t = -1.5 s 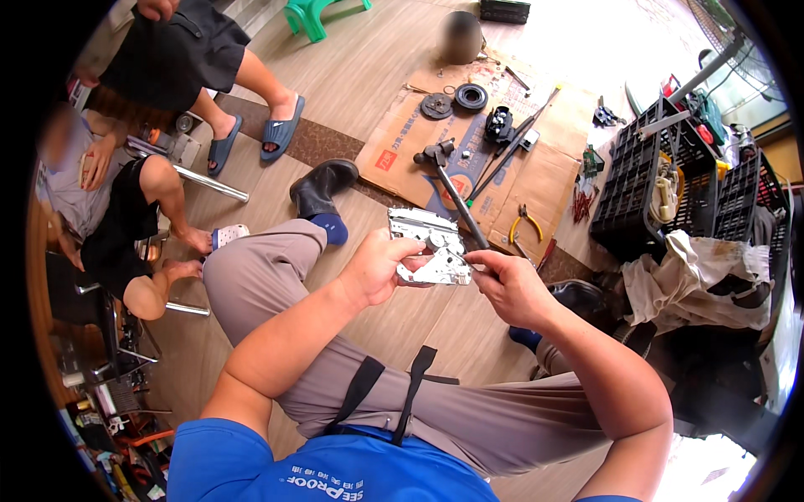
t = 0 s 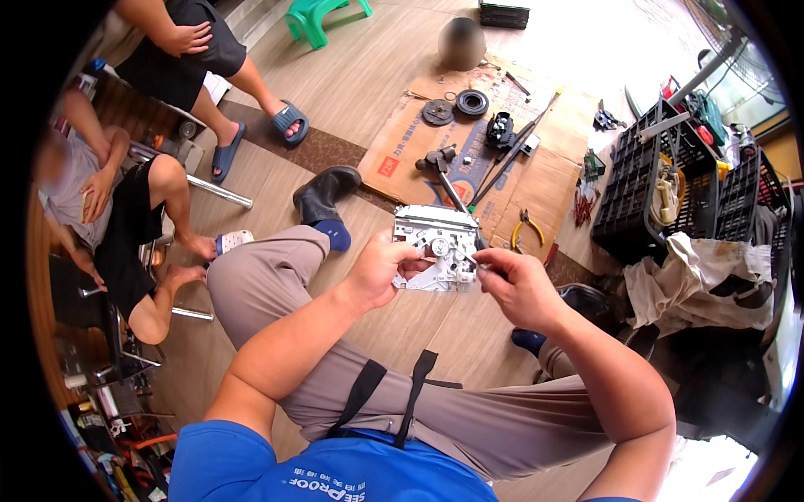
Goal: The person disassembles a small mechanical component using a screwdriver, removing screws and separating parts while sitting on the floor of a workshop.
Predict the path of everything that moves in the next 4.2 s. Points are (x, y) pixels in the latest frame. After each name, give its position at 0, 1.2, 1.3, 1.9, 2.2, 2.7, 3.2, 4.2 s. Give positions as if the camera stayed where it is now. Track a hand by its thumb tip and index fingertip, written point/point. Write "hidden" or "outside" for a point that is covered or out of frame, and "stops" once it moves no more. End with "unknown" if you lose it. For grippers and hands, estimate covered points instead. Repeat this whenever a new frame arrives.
silver metal drive mechanism with gears: (436, 248) (417, 239) (418, 239) (417, 229) (420, 213) (399, 164) (430, 167) (424, 225)
yellow-handled cutting pliers: (525, 226) (525, 226) (523, 216) (526, 238) (552, 212) (354, 200) (417, 195) (484, 220)
small green-handled screwdriver: (477, 261) (499, 218) (495, 227) stops
left hand: (417, 250)/(434, 236) (405, 243)/(412, 227) (407, 243)/(414, 227) (402, 235)/(413, 216) (407, 221)/(420, 196) (388, 184)/(386, 156) (438, 198)/(439, 172) (415, 233)/(418, 211)
right hand: (481, 274)/(476, 262) (497, 233)/(511, 225) (519, 229)/(527, 226) (540, 241)/(541, 237) (554, 219)/(559, 215) (451, 197)/(451, 182) (431, 211)/(445, 185) (492, 258)/(490, 222)

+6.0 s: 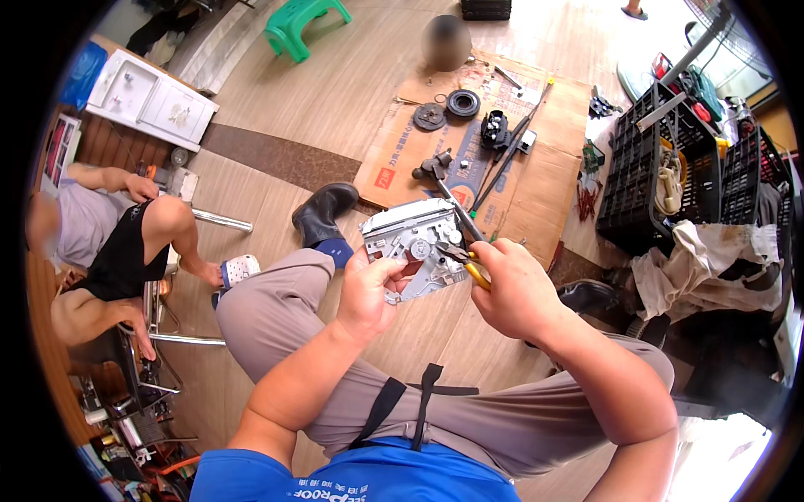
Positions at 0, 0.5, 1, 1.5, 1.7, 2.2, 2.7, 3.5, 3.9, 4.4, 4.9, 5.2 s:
right hand: (480, 282)/(482, 261) (479, 284)/(477, 253) (475, 288)/(479, 267) (469, 291)/(468, 281) (479, 286)/(482, 267) (478, 287)/(484, 270) (475, 292)/(483, 277) (479, 295)/(485, 285) (472, 289)/(479, 282) (476, 287)/(486, 277) stops

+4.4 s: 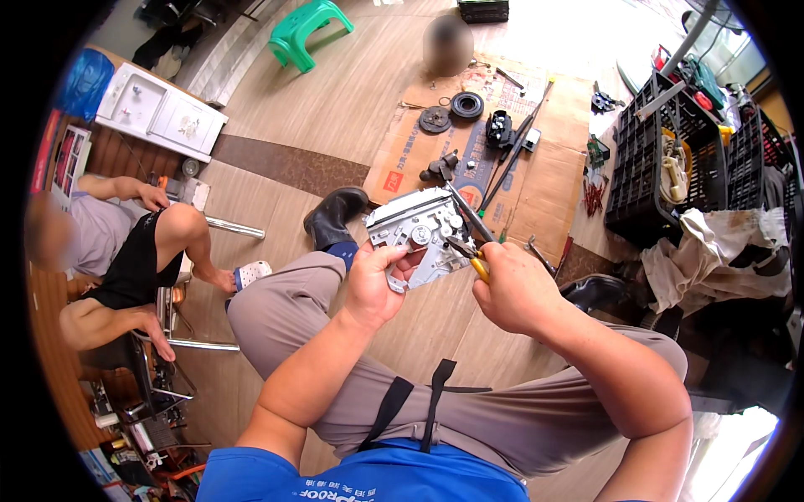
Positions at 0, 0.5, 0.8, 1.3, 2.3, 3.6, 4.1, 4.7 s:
silver metal drive mechanism with gears: (418, 236) (425, 241) (427, 241) (428, 245) (444, 241) (437, 250) (435, 253) (434, 258)
yellow-handled cutting pliers: (475, 259) (474, 259) (475, 260) (473, 266) (500, 249) (484, 265) (481, 271) (478, 277)
left hand: (400, 250)/(408, 220) (409, 255)/(415, 224) (410, 255)/(417, 226) (412, 259)/(419, 230) (398, 245)/(428, 225) (427, 250)/(441, 228) (429, 257)/(440, 238) (427, 259)/(438, 244)
right hand: (483, 280)/(493, 270) (487, 275)/(494, 262) (484, 277)/(494, 264) (478, 283)/(487, 277) (476, 250)/(475, 262) (499, 276)/(499, 258) (496, 282)/(498, 268) (485, 293)/(492, 284)

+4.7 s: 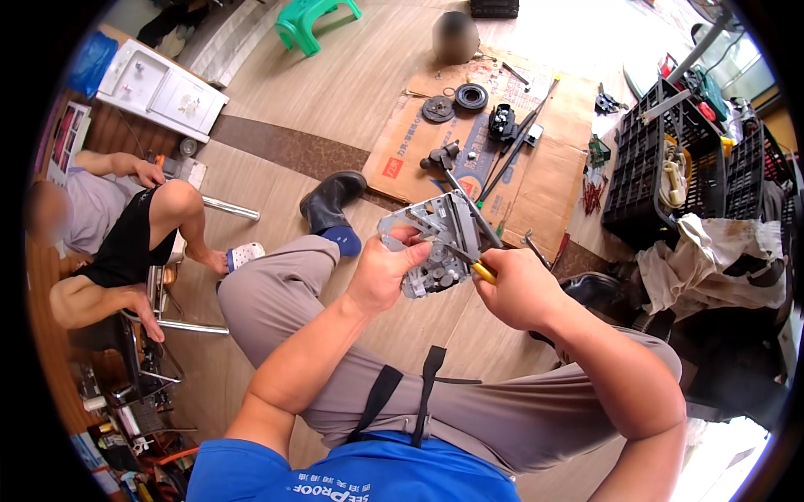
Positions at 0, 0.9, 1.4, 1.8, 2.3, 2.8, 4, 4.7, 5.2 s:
silver metal drive mechanism with gears: (432, 243) (435, 242) (431, 242) (431, 242) (428, 242) (430, 236) (431, 244) (436, 224) (435, 233)
yellow-handled cutting pliers: (476, 265) (477, 260) (475, 261) (473, 259) (473, 262) (473, 256) (475, 262) (475, 253) (484, 251)
left hand: (426, 244)/(438, 230) (426, 240)/(439, 224) (424, 237)/(438, 225) (424, 236)/(437, 221) (423, 237)/(437, 220) (422, 234)/(432, 213) (414, 232)/(433, 220) (430, 236)/(435, 209) (420, 240)/(431, 216)
right hand: (483, 281)/(489, 273) (488, 273)/(497, 263) (486, 276)/(493, 266) (485, 274)/(493, 263) (482, 278)/(490, 270) (484, 273)/(491, 261) (478, 281)/(477, 277) (465, 274)/(465, 275) (496, 262)/(500, 243)

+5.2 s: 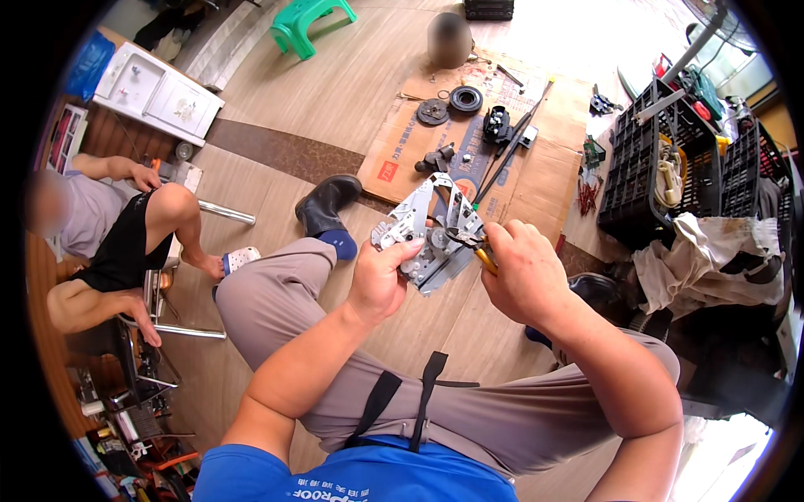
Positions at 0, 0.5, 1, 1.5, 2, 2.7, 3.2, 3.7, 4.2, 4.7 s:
yellow-handled cutting pliers: (480, 252) (477, 256) (475, 259) (472, 270) stops
left hand: (415, 242)/(426, 218) (412, 246)/(425, 224) (410, 250)/(423, 226) (407, 258)/(423, 234) (405, 247)/(420, 228) (409, 251)/(424, 229) (406, 247)/(421, 222) (406, 250)/(421, 225) (401, 252)/(416, 226) (407, 247)/(420, 228)
right hand: (492, 263)/(496, 245) (490, 266)/(494, 249) (490, 270)/(494, 255) (480, 280)/(490, 274) (484, 282)/(490, 270) (486, 281)/(493, 270) (481, 278)/(491, 267) (478, 281)/(490, 267) (476, 284)/(486, 279) (477, 281)/(489, 272)

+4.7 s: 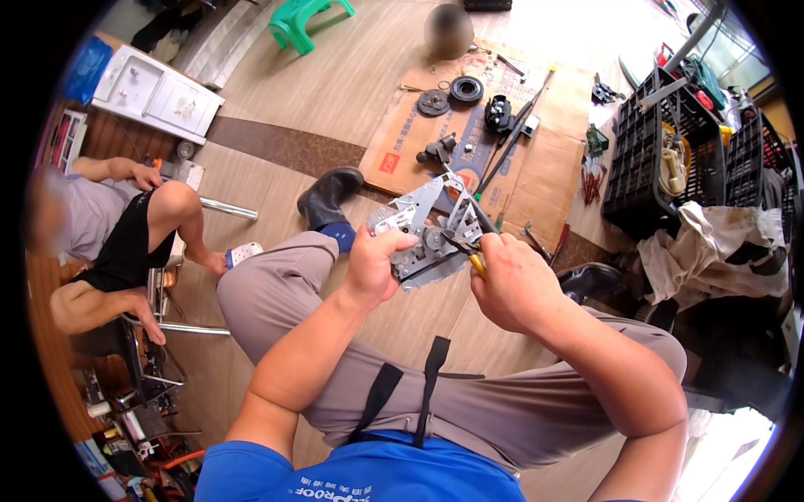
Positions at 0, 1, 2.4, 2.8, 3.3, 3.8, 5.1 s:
silver metal drive mechanism with gears: (428, 233) (428, 239) (431, 244) (432, 254) (434, 255) (434, 217) (430, 227)
yellow-handled cutting pliers: (472, 256) (473, 266) (474, 265) (475, 269) (478, 271) (485, 246) (484, 242)
left hand: (409, 236)/(422, 217) (408, 242)/(420, 223) (412, 241)/(428, 226) (413, 246)/(429, 231) (414, 238)/(435, 228) (419, 219)/(447, 192) (422, 229)/(447, 201)
right hand: (481, 270)/(493, 260) (472, 278)/(485, 277) (486, 281)/(496, 270) (481, 282)/(493, 279) (479, 284)/(496, 287) (470, 259)/(478, 274) (493, 257)/(501, 238)

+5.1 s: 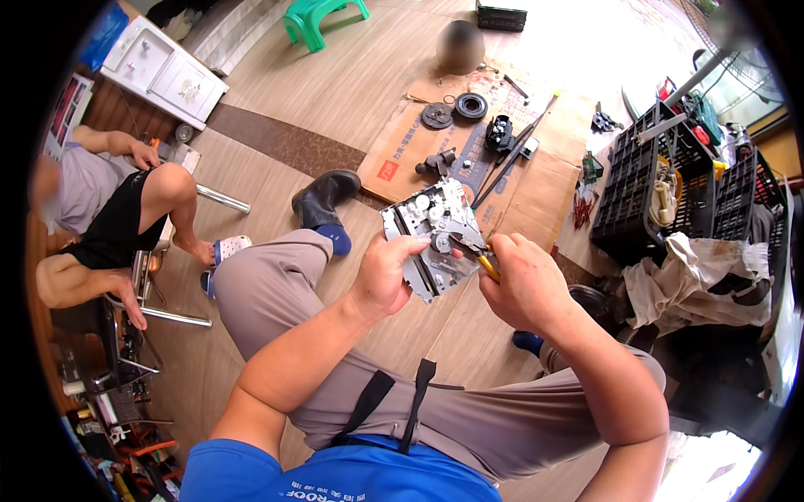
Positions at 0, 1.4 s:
right hand: (488, 272)/(497, 254) (482, 284)/(494, 274)

